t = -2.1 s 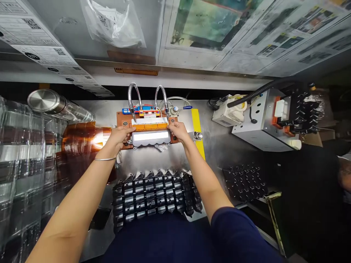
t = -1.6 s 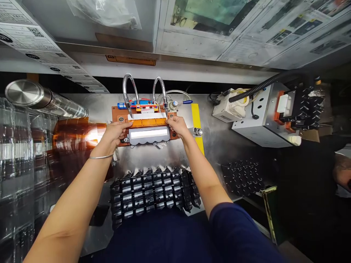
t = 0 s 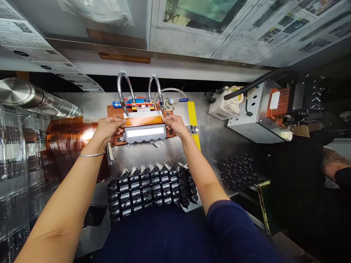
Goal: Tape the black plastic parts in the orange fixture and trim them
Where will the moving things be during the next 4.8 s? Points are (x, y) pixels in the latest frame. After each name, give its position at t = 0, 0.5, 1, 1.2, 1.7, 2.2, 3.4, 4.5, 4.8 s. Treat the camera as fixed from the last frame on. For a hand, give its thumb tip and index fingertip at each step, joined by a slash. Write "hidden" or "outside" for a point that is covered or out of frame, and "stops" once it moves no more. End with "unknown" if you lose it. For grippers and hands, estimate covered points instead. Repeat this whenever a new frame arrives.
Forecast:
blue-handled valve lever: (183, 100) (184, 101) (181, 107) stops
right hand: (160, 119)/(165, 121) (180, 102)/(180, 99) (172, 110)/(176, 111) (160, 119)/(165, 120) (158, 120)/(166, 123) stops

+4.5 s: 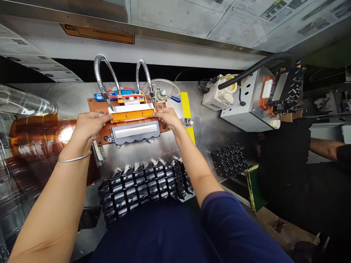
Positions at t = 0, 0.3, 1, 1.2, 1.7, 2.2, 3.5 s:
black plastic part: (136, 132) (136, 132) (133, 118) (134, 117) (133, 118) (149, 175) hidden
blue-handled valve lever: (175, 99) (175, 99) (175, 99) (175, 98) (176, 92) (175, 88) (175, 88)
left hand: (113, 117)/(107, 120) (112, 119)/(109, 119) (133, 130)/(135, 123) (132, 126)/(134, 120) (128, 123)/(125, 116) (128, 182)/(125, 175) unknown
right hand: (149, 115)/(158, 115) (149, 115)/(159, 116) (170, 107)/(168, 107) (177, 102)/(177, 99) (171, 96)/(171, 93) (166, 163)/(159, 150) outside

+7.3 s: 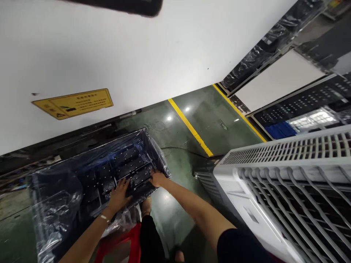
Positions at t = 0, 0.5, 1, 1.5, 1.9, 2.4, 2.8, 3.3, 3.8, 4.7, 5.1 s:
clear tray filled with black parts: (125, 174) (144, 164) hidden hidden hidden hidden hidden hidden hidden hidden hidden
right hand: (148, 179)/(150, 170) (188, 217)/(185, 210) outside unknown

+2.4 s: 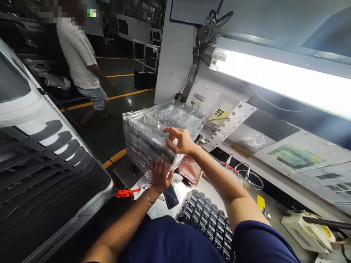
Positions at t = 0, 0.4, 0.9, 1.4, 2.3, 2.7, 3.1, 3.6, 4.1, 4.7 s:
empty clear plastic tray: (165, 121) (159, 118) (154, 92) (160, 102) (174, 125) (191, 121) stops
amber tape strip: hidden hidden hidden hidden hidden hidden hidden hidden (211, 163) (204, 172)
left hand: (171, 170)/(168, 165) (174, 165)/(169, 152) (176, 160)/(172, 148) (175, 161)/(171, 148) (191, 178)/(199, 171) (194, 177)/(190, 176) (193, 163)/(190, 166) (199, 170)/(195, 163) (193, 183)/(193, 171) (200, 171)/(197, 170)
right hand: (167, 143)/(163, 135) (170, 112)/(175, 117) (181, 63)/(180, 72) unknown

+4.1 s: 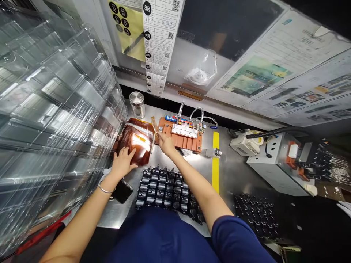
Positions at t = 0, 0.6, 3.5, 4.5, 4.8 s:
amber tape strip: (155, 128) (146, 150) hidden (214, 166) (206, 144)
left hand: (138, 165)/(136, 150) (137, 152)/(135, 150) outside unknown
right hand: (160, 138)/(155, 133) (151, 171)/(144, 166) outside (215, 183)/(210, 185) (210, 151)/(210, 153)

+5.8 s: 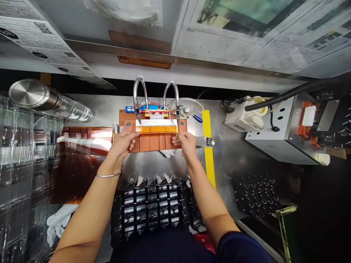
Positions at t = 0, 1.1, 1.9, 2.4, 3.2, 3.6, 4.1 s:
amber tape strip: (156, 129) (159, 131) (157, 138) hidden hidden hidden hidden
black plastic part: hidden hidden (180, 164) (157, 131) (157, 156) (156, 247) hidden
left hand: (140, 133)/(133, 136) (139, 133)/(137, 134) (140, 175)/(141, 168) (147, 142)/(151, 137) (144, 169)/(131, 157) outside unknown
right hand: (176, 134)/(177, 136) (180, 137)/(182, 142) (191, 178)/(190, 166) (178, 133)/(179, 124) (175, 161)/(177, 144) (155, 243)/(145, 232) (107, 249)/(96, 237)

